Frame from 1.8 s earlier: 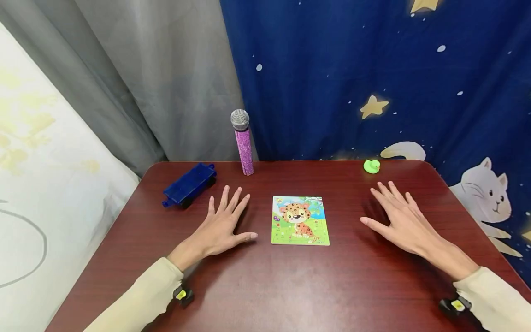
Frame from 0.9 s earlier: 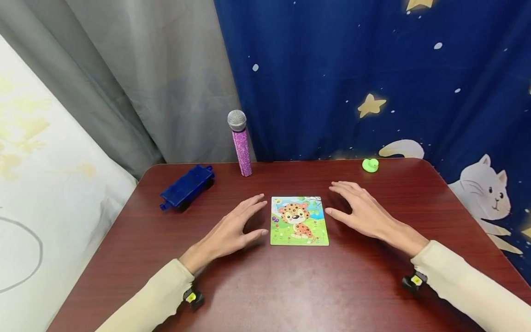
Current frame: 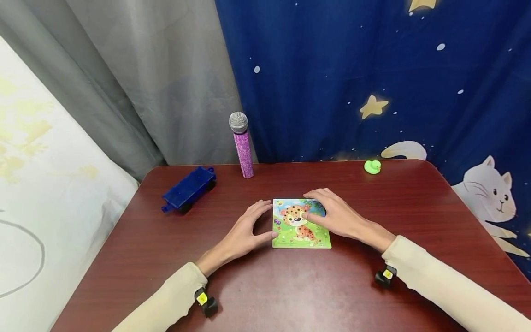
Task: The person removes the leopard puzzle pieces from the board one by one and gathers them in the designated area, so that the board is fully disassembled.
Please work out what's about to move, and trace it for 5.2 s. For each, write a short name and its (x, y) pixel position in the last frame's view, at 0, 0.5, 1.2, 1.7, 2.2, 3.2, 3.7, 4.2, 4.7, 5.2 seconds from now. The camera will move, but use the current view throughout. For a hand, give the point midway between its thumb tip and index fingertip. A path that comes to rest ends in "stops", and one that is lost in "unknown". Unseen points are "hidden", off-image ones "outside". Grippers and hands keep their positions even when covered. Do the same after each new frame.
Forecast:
blue corner puzzle piece with leopard ear: (282, 207) (282, 207) (282, 207) (282, 207) (282, 207) (283, 206) (284, 206) (285, 204) (301, 201) (319, 200)
right hand: (300, 206) (293, 210) (282, 212) (279, 212) (278, 212) (278, 211) (281, 202) (282, 201) (298, 197) (317, 195)

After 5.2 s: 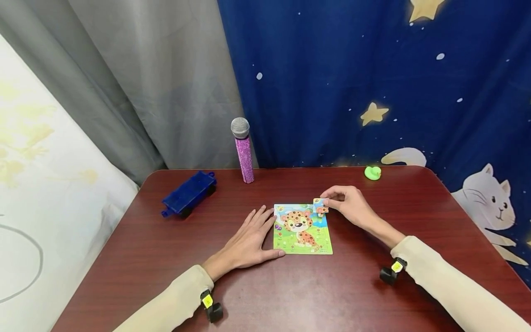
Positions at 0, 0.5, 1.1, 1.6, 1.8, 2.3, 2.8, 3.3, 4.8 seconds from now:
blue corner puzzle piece with leopard ear: (320, 206) (340, 204) stops
right hand: (318, 200) (337, 199) (338, 199) (338, 200) (338, 200) (339, 199) (334, 198) (317, 206) (295, 213)

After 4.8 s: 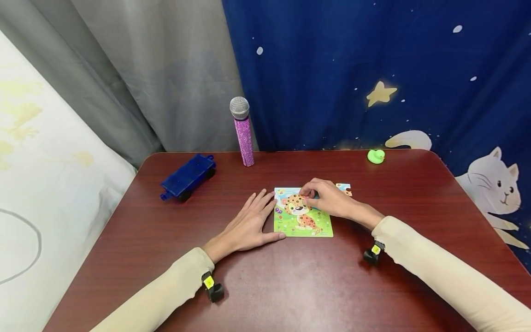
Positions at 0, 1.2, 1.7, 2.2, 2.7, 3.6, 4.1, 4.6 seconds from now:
puzzle piece with spotted leopard forehead: (299, 196) (299, 196) (300, 195) (301, 198) (316, 191) (356, 190) (362, 189) (364, 190)
right hand: (297, 199) (294, 199) (296, 193) (296, 199) (311, 190) (352, 186) (360, 186) (361, 186)

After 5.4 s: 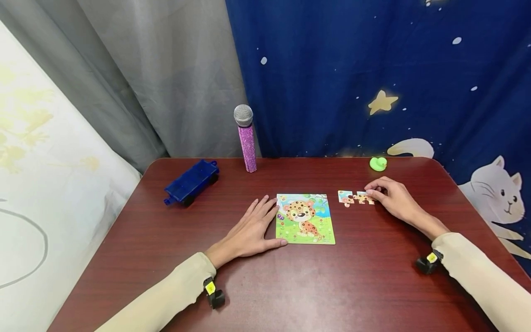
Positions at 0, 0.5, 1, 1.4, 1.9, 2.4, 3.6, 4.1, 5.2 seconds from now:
blue-green corner puzzle piece: (319, 202) (319, 202) (319, 202) (319, 202) (319, 202) (319, 202) (321, 201) (335, 196) (372, 194)
right hand: (362, 191) (345, 197) (328, 201) (318, 206) (312, 208) (312, 209) (316, 201) (332, 194) (371, 190)

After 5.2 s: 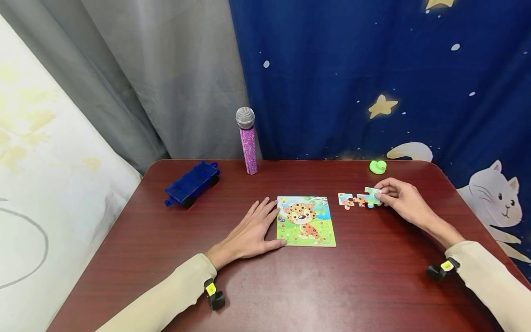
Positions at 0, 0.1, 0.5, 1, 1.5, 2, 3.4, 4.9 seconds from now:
blue-green corner puzzle piece: (373, 196) (375, 197) (384, 200) stops
right hand: (371, 193) (374, 193) (383, 195) (383, 197) (373, 194) (342, 203) (297, 215) (291, 220)

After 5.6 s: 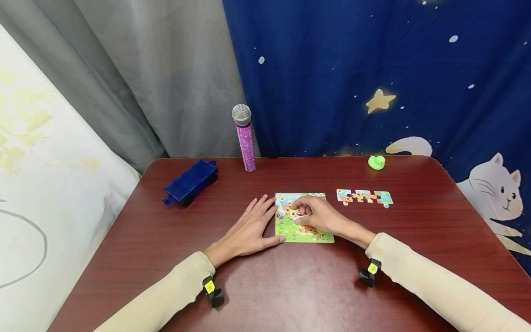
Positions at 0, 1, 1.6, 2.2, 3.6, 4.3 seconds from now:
green puzzle piece with purple butterfly: (285, 217) (285, 216) (285, 216) (286, 215) (288, 212) (317, 204)
right hand: (289, 217) (289, 216) (290, 214) (290, 214) (290, 213) (314, 199)

